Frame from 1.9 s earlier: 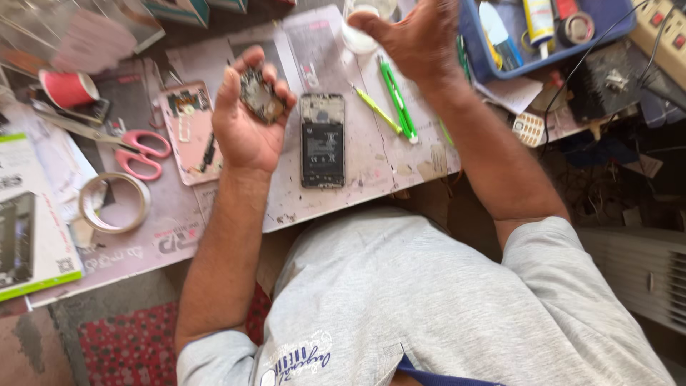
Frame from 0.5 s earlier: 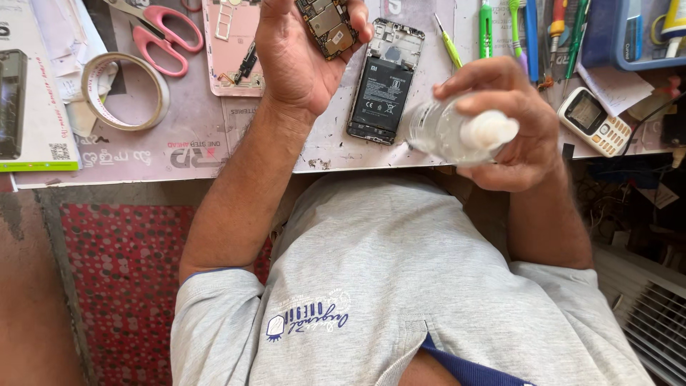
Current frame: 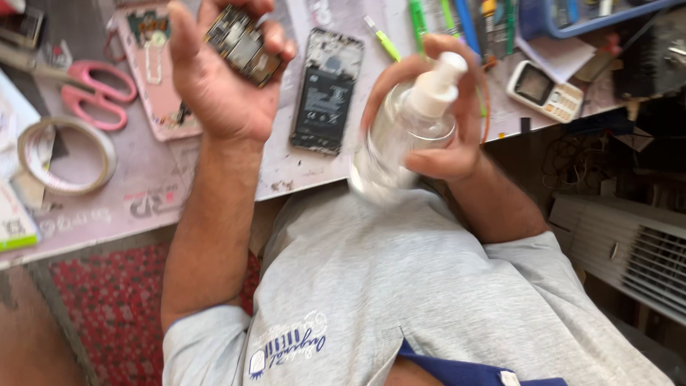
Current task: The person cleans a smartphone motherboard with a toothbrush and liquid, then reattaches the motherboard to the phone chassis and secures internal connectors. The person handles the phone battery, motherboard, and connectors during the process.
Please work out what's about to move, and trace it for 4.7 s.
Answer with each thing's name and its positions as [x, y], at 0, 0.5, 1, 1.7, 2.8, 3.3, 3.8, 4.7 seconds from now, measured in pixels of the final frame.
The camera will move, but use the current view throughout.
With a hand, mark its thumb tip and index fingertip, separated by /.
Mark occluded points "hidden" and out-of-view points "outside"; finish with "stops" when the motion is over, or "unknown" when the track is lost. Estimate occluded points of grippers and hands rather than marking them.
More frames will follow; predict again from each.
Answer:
smartphone motherboard: [243, 45] [242, 50] [256, 59] [259, 60] [240, 82] [273, 55] [273, 39] [268, 53]
clear spray bottle: [405, 134] [424, 161] [345, 134] [350, 122] [344, 147] hidden hidden hidden
left hand: [164, 19]/[236, 16] [166, 23]/[242, 23] [197, 36]/[265, 24] [202, 37]/[276, 24] [173, 34]/[278, 18] [200, 2]/[275, 17] [215, 7]/[279, 18] [208, 25]/[287, 26]
right hand: [404, 162]/[420, 41] [469, 149]/[405, 34] [324, 153]/[306, 74] [329, 134]/[321, 64] [324, 164]/[322, 88] unknown

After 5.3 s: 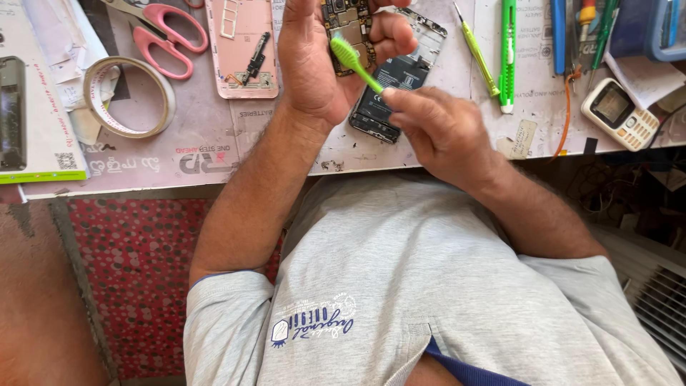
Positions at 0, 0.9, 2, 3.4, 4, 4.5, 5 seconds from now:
smartphone motherboard: [349, 32] [364, 43] [347, 46] stops
green and purple toothbrush: [379, 90] [382, 74] [388, 63] [395, 79] [389, 92] [393, 83] [392, 83]
left hand: outside outside/[398, 6] outside/[378, 12] outside/[366, 18] outside/[369, 17] outside/[371, 23] outside/[369, 24]
right hand: [398, 103]/[394, 82] [392, 99]/[393, 72] [394, 95]/[395, 70] [397, 107]/[396, 81] [393, 118]/[391, 91] [397, 110]/[393, 85] [395, 108]/[394, 82]

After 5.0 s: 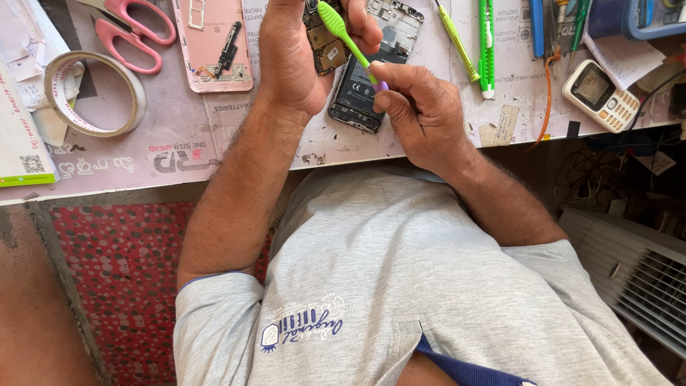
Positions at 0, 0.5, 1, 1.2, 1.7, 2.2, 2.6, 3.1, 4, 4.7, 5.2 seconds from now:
left hand: outside/[346, 12] outside/[351, 12] outside/[351, 14] outside/[351, 12] outside/[354, 14] outside/[354, 12] outside/[356, 17] outside/[355, 17] outside/[354, 17] outside outside
right hand: [377, 99]/[374, 72] [381, 99]/[376, 71] [375, 99]/[371, 74] [376, 103]/[371, 76] [376, 100]/[372, 73] [379, 97]/[375, 70] [382, 94]/[376, 69] [383, 95]/[377, 70] [385, 99]/[390, 66] [369, 98]/[373, 70] [370, 92]/[374, 58]

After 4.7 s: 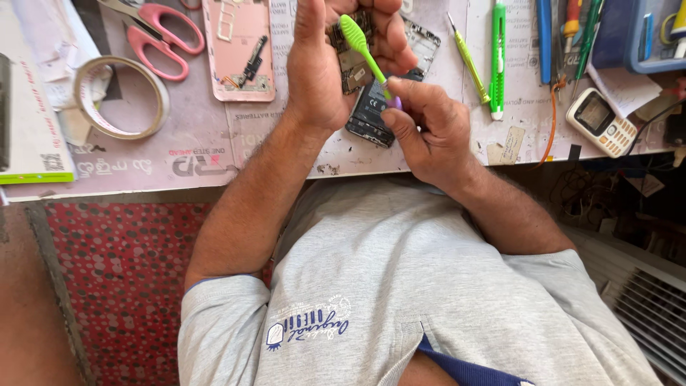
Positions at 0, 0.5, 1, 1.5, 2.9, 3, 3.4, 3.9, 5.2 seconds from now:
smartphone motherboard: [353, 54] [352, 50] [350, 55] [347, 49] [351, 45] [362, 41] [348, 51] stops
green and purple toothbrush: [385, 86] [393, 95] [393, 84] [383, 112] [405, 52] [414, 49] [369, 67] [381, 70] [403, 96]
left hand: [292, 2]/[387, 19] outside/[384, 14] outside/[379, 18] outside/[370, 15] outside/[358, 9] [283, 3]/outside outside outside/[350, 12] outside/[381, 16]
right hand: [383, 116]/[390, 90] [387, 110]/[393, 79] [385, 102]/[395, 74] [381, 124]/[384, 96] [361, 55]/[399, 3] [373, 49]/outside [347, 68]/[362, 33] [354, 81]/[370, 36] [398, 117]/[402, 89]

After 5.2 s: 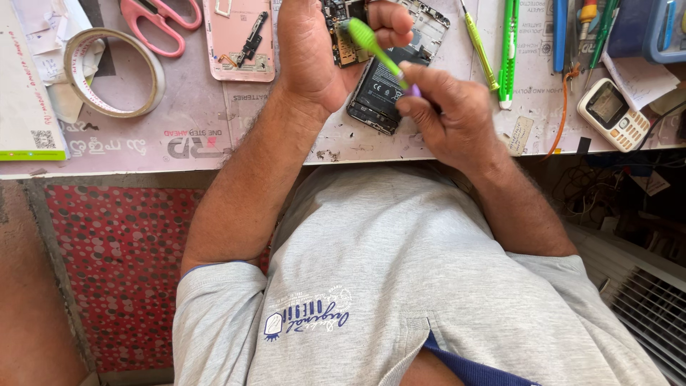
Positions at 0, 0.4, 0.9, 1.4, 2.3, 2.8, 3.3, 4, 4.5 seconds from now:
smartphone motherboard: [345, 30] [343, 28] [346, 30] [347, 30] [350, 29] [350, 44] [348, 30] [350, 28] [356, 31]
green and purple toothbrush: [403, 80] [401, 80] [403, 77] [399, 76] [401, 77] [408, 69] [411, 69] [416, 75] [413, 58]
left hand: outside outside outside outside outside outside/[384, 21] outside outside outside
right hand: [398, 103]/[402, 72] [398, 104]/[404, 73] [397, 99]/[401, 70] [394, 100]/[399, 70] [394, 97]/[399, 72] [397, 87]/[404, 64] [401, 86]/[407, 59] [410, 89]/[414, 62] [404, 79]/[411, 56]

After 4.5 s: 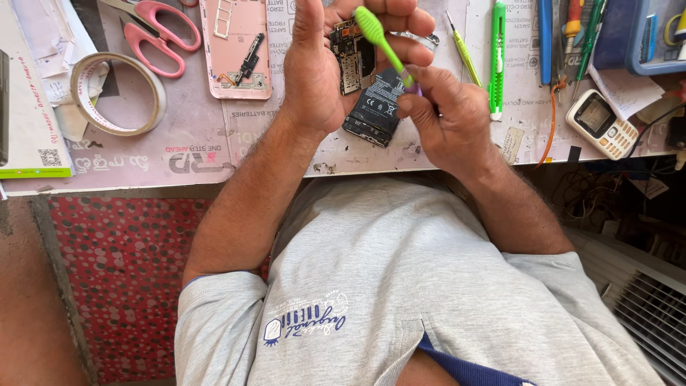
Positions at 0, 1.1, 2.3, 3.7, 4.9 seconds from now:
smartphone motherboard: [352, 56] [349, 52] [336, 50] [334, 26] [391, 45]
green and purple toothbrush: [406, 78] [386, 112] [396, 115] [495, 26] hidden
left hand: [290, 5]/[402, 16] outside/[389, 10] [263, 0]/[369, 11] outside [362, 23]/[373, 35]
right hand: [399, 98]/[404, 76] [382, 132]/[382, 106] [395, 129]/[396, 107] [486, 46]/[506, 21] [431, 33]/[437, 25]

